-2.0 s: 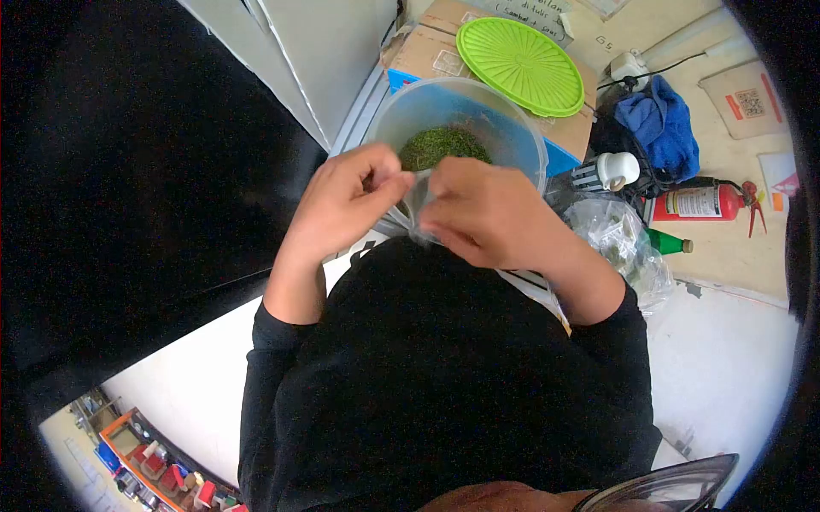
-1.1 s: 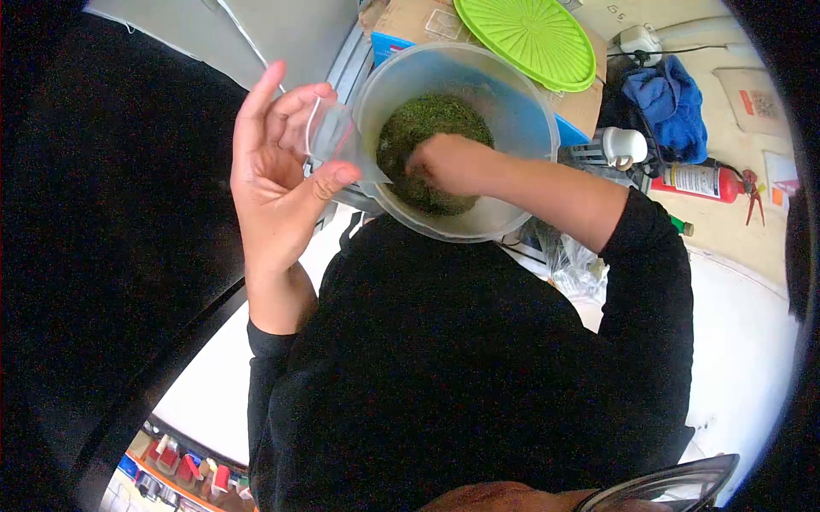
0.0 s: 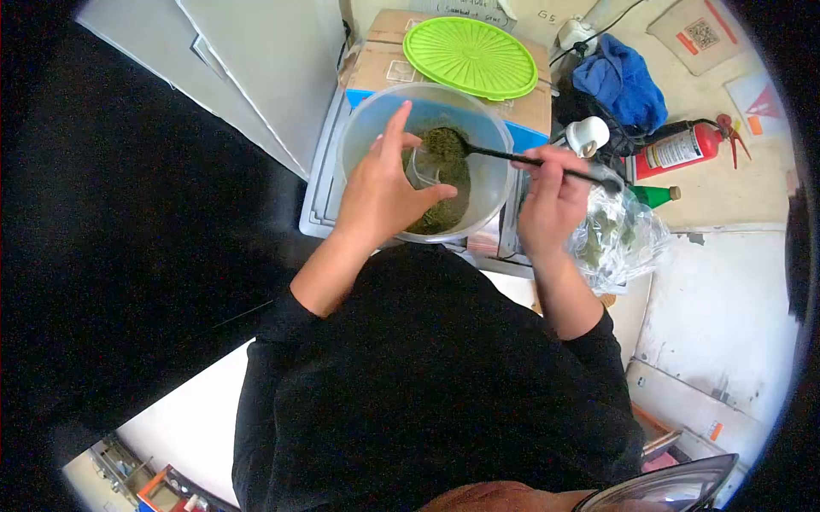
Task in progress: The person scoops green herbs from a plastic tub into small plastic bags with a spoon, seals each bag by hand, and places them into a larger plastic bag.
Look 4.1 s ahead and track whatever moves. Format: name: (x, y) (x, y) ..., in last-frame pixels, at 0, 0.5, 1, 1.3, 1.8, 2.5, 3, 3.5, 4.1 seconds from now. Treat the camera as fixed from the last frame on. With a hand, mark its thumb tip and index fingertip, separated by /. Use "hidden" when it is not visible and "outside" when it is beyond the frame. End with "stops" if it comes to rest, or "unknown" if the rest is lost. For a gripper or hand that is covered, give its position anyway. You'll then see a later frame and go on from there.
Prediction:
long black spoon: (523, 159) (460, 184) (460, 184) (460, 184) (460, 184) (460, 184) (460, 184) hidden hidden
small clear zip bag: (433, 169) (423, 175) (463, 190) (514, 224) (578, 240) hidden hidden hidden hidden
small clear zip bag: hidden hidden hidden hidden hidden hidden (528, 213) (458, 193) (394, 244)
left hand: (445, 191)/(399, 103) (444, 180)/(393, 106) (464, 167)/(458, 155) (501, 195)/(500, 190) (566, 228)/(568, 219) (445, 195)/(446, 199) (499, 226)/(489, 224) (459, 219)/(450, 235) (381, 203)/(404, 158)
right hand: (548, 161)/(542, 154) (485, 193)/(477, 173) (476, 181)/(483, 161) (527, 196)/(525, 185) (589, 230)/(585, 228) (488, 236)/(490, 237) (538, 215)/(536, 207) (467, 233)/(467, 212) (424, 223)/(421, 217)

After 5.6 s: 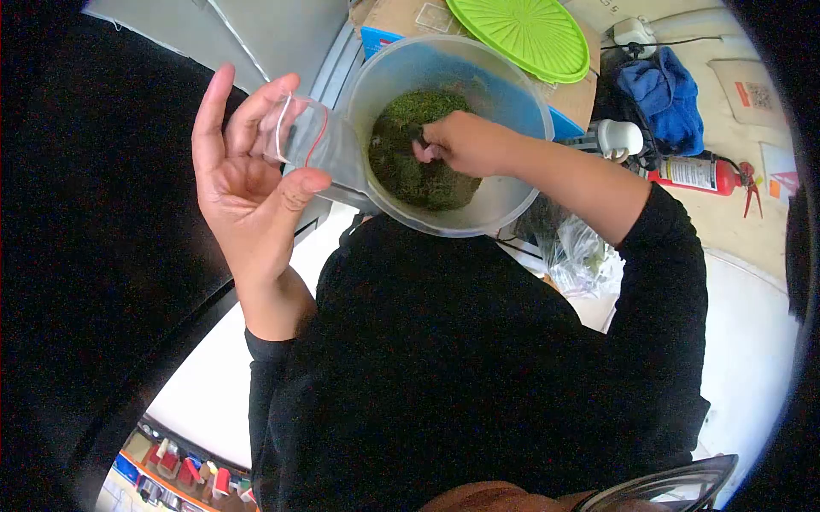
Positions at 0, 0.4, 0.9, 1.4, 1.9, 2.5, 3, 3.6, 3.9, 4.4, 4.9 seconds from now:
long black spoon: (422, 143) (457, 122) (542, 85) (529, 185) (482, 143) (563, 175) hidden hidden hidden hidden (458, 189)
small clear zip bag: (320, 147) (352, 136) (388, 124) (450, 136) (413, 132) (453, 154) (489, 174) (580, 263) (601, 278) hidden hidden
left hand: (335, 179)/(227, 73) (368, 166)/(249, 59) (420, 141)/(337, 42) (463, 153)/(409, 51) (434, 139)/(365, 45) (471, 170)/(427, 62) (515, 176)/(464, 67) (585, 233)/(586, 221) (613, 262)/(615, 252) (582, 214)/(578, 212) (491, 191)/(487, 194)
right hand: (436, 151)/(429, 153) (456, 100)/(453, 106) (586, 59)/(574, 52) (548, 191)/(542, 200) (482, 159)/(482, 158) (604, 206)/(604, 205) (496, 202)/(508, 160) (606, 239)/(607, 226) (615, 261)/(614, 250) (683, 256)/(683, 243) (498, 206)/(497, 204)

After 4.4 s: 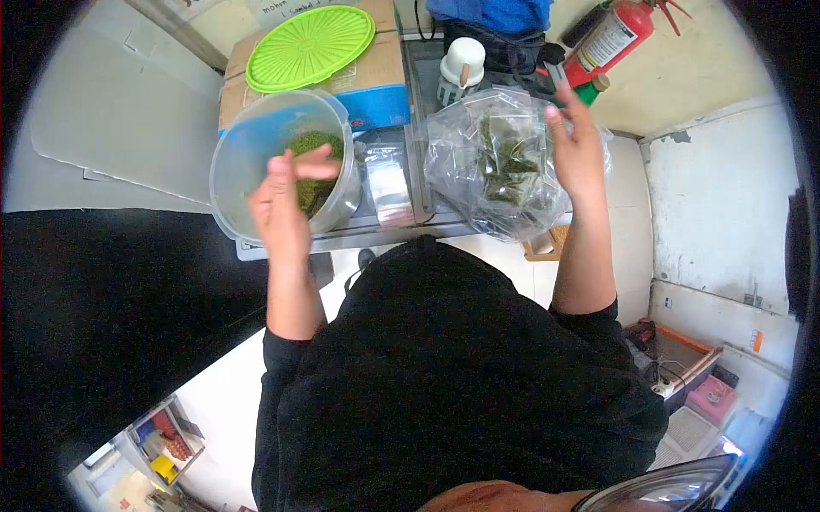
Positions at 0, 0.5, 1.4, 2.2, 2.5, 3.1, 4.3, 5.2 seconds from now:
long black spoon: hidden (312, 201) (312, 201) (312, 201) (312, 201) (312, 201) (297, 194) (287, 189)
small clear zip bag: hidden (389, 192) (235, 196) (207, 178) (220, 183) (203, 236) (180, 194) (192, 189)
left hand: (293, 163)/(316, 160) (201, 200)/(213, 201) (251, 209)/(257, 217) (221, 196)/(232, 206) (232, 201)/(236, 217) (179, 218)/(212, 182) (197, 201)/(149, 178) (208, 193)/(159, 171)
right hand: (555, 103)/(550, 92) (397, 194)/(398, 194) (254, 217)/(249, 203) (220, 197)/(224, 187) (225, 175)/(225, 165) (219, 196)/(201, 195) (297, 207)/(300, 207) (286, 203)/(282, 210)

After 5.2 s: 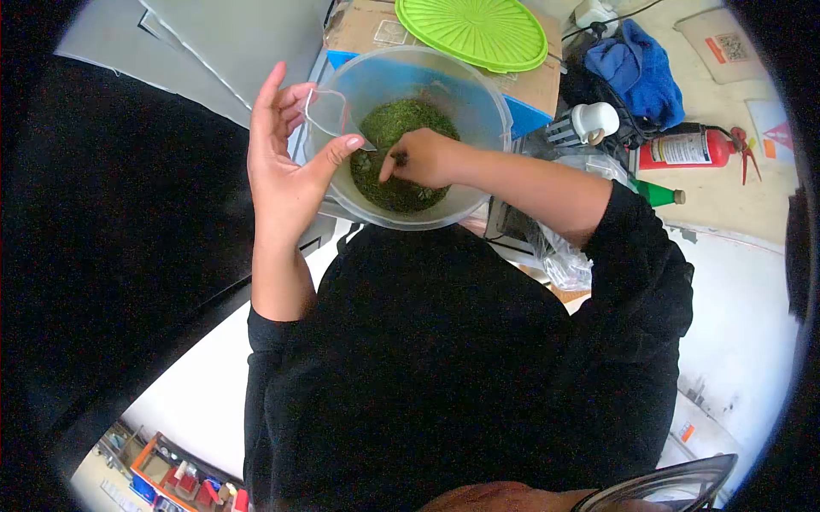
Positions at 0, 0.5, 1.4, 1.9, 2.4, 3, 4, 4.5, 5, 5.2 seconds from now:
long black spoon: (400, 159) (453, 122) (493, 152) hidden hidden (414, 178) stops
small clear zip bag: (336, 120) (328, 124) (409, 148) (477, 164) (563, 237) (613, 237) hidden hidden hidden hidden
large clear plastic bag of packets: (570, 230) (570, 230) (570, 230) (570, 230) (570, 230) (570, 230) (609, 236) (607, 237) (618, 232) (618, 226)
left hand: (364, 140)/(285, 66) (359, 139)/(287, 70) (430, 161)/(375, 82) (468, 156)/(449, 120) (560, 199)/(560, 193) (620, 204)/(617, 202) (601, 221)/(592, 206) (644, 202)/(641, 198) (675, 189)/(668, 167) (682, 200)/(678, 164)
right hand: (396, 175)/(384, 179) (453, 104)/(446, 105) (498, 194)/(488, 187) (469, 184)/(484, 145) (582, 210)/(577, 197) (666, 256)/(659, 244) (580, 242)/(595, 217) (666, 252)/(683, 250) (723, 267)/(712, 266) (732, 262)/(723, 254)

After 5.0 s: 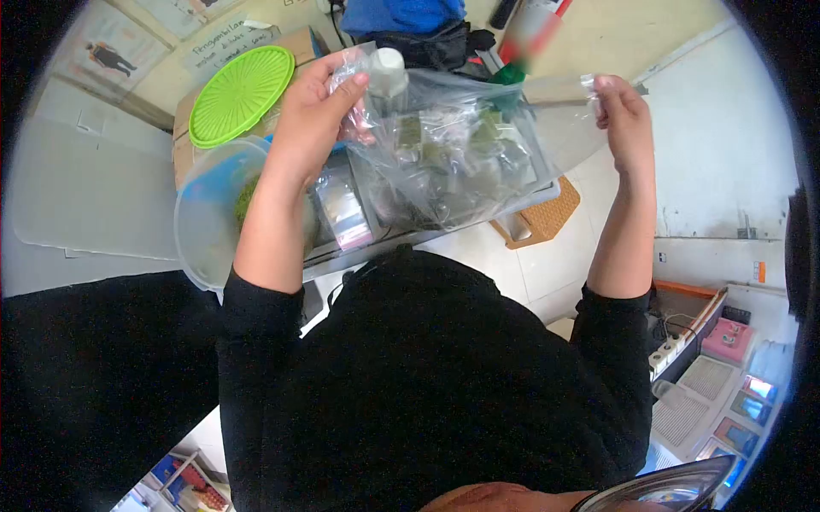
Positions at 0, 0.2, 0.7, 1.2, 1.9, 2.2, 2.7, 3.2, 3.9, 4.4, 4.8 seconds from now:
long black spoon: (265, 238) (265, 238) (265, 238) (265, 238) (265, 238) (265, 238) (265, 238) (265, 238) (262, 228) (243, 167) (242, 170)
small clear zip bag: hidden hidden hidden (316, 229) (196, 268) (190, 273) (186, 291) (140, 299) (143, 271) (165, 254) (186, 239)
left hand: (366, 71)/(366, 58) (354, 76)/(349, 50) (253, 178)/(239, 152) (198, 260)/(203, 249) (208, 274)/(213, 277) (197, 273)/(204, 284) (173, 271)/(173, 263) (121, 300)/(133, 255) (148, 284)/(114, 266) (178, 254)/(129, 239) (207, 242)/(150, 218)
right hand: (600, 68)/(590, 81) (602, 50)/(587, 54) (336, 256)/(323, 246) (318, 210)/(318, 209) (194, 271)/(196, 257) (199, 279)/(197, 270) (194, 294)/(185, 288) (203, 229)/(202, 236) (245, 248)/(261, 247) (207, 160)/(215, 176) (205, 173)/(208, 180)

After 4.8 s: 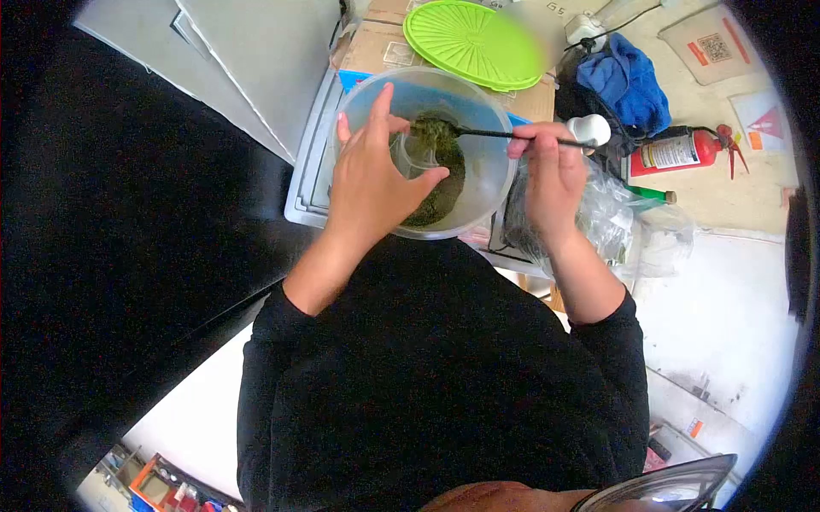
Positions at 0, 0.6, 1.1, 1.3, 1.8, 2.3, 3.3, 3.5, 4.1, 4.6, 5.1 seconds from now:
long black spoon: (506, 134) hidden hidden hidden hidden (413, 195) (413, 195) (413, 195) (413, 195) (413, 195) (406, 196)
small clear zip bag: (420, 151) (409, 153) (501, 215) (544, 255) (615, 284) hidden hidden hidden hidden hidden hidden
small clear zip bag: hidden hidden hidden hidden hidden (483, 200) (492, 216) (476, 208) (413, 203) (342, 177) (298, 136)
left hand: (437, 173)/(385, 86) (430, 163)/(372, 84) (491, 180)/(494, 169) (541, 213)/(543, 203) (608, 253)/(609, 244) (489, 230)/(486, 220) (502, 223)/(493, 231) (464, 224)/(460, 227) (387, 202)/(373, 215) (315, 167)/(357, 124) (304, 162)/(255, 94)
right hand: (542, 132)/(516, 130) (479, 181)/(467, 164) (515, 193)/(521, 177) (568, 227)/(568, 214) (631, 274)/(629, 266) (652, 241)/(652, 233) (509, 240)/(511, 211) (495, 240)/(498, 207) (448, 232)/(442, 225) (388, 118)/(366, 103) (409, 205)/(400, 200)

